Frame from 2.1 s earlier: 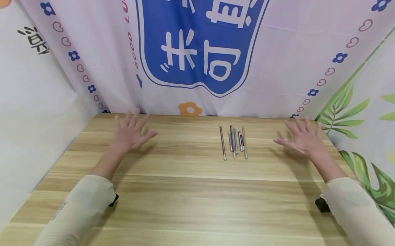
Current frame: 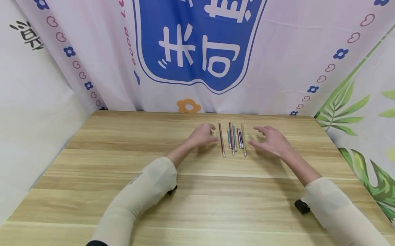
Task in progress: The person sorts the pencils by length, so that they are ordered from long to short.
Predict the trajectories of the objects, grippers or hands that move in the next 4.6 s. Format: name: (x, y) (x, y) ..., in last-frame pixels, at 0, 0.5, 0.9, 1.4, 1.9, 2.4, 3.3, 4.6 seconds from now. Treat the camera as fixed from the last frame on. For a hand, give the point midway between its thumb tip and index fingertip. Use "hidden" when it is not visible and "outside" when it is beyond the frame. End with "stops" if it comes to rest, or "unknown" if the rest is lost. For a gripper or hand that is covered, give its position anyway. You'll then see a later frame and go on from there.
long red striped pencil: (222, 139) (222, 139) (220, 139) (210, 137) (205, 136) (193, 133) (184, 131) (171, 133)
left hand: (211, 134) (216, 136) (214, 136) (206, 136) (202, 133) (191, 128) (182, 126) (169, 128)
right hand: (246, 134) (237, 133) (234, 134) (231, 138) (226, 138) (225, 139) (224, 138) (223, 134)

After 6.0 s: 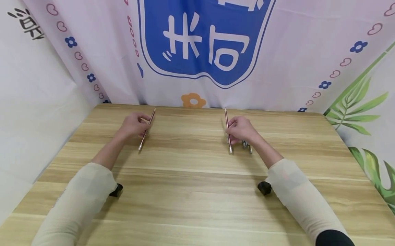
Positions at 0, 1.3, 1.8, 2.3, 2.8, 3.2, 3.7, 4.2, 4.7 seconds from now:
long red striped pencil: (147, 129) (130, 137) stops
long red striped pencil: (228, 131) (216, 135) (214, 134) (208, 135) (204, 136) (200, 137) (195, 139) (185, 139) (175, 138)
left hand: (145, 124) (128, 132) stops
right hand: (221, 129) (209, 133) (207, 132) (201, 133) (197, 135) (193, 137) (188, 138) (179, 138) (169, 137)

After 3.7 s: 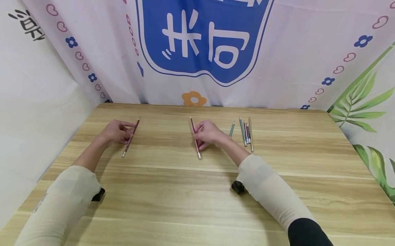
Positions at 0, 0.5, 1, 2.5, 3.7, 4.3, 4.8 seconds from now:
long red striped pencil: (195, 137) (185, 138) (176, 137) (157, 136) (143, 138) stops
right hand: (188, 136) (179, 137) (169, 136) (151, 134) (138, 135) stops

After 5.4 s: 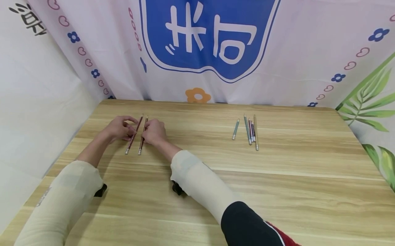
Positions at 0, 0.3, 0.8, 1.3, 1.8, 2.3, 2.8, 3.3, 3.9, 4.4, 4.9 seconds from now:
left hand: (131, 127) (131, 127) (130, 128) (131, 127) (132, 128) (133, 125) (146, 120) (161, 123) (177, 124) (197, 126) (216, 127)
right hand: (139, 129) (139, 130) (137, 133) (137, 131) (141, 134) (148, 134) (159, 134) (179, 133) (198, 132) (218, 129) (231, 126)

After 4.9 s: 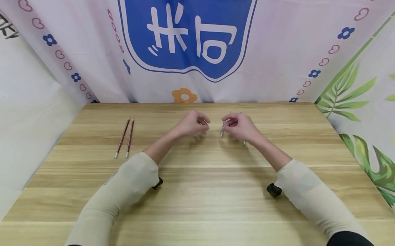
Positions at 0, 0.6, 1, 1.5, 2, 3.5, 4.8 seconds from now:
left hand: (203, 126) (222, 125) (230, 125) (237, 122) (239, 120) (244, 122) (242, 119)
right hand: (218, 124) (237, 120) (241, 120) (243, 120) (244, 120) (252, 119) (246, 120)

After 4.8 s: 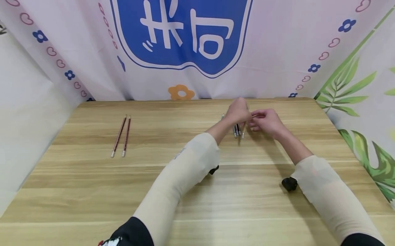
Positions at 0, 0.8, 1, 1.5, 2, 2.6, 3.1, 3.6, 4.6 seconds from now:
yellow pencil: (246, 122) (227, 120) (224, 119) (211, 121) (199, 120) (192, 118) (190, 118) (184, 120) (168, 129)
medium teal pencil: (235, 129) (235, 129) (235, 129) (235, 129) (224, 126) (222, 125) (222, 126) (221, 124) (217, 127)
left hand: (240, 116) (223, 113) (220, 112) (208, 112) (196, 112) (188, 111) (186, 111) (180, 113) (164, 122)
right hand: (245, 117) (231, 118) (230, 118) (228, 118) (223, 119) (223, 120) (223, 121) (219, 117) (213, 119)

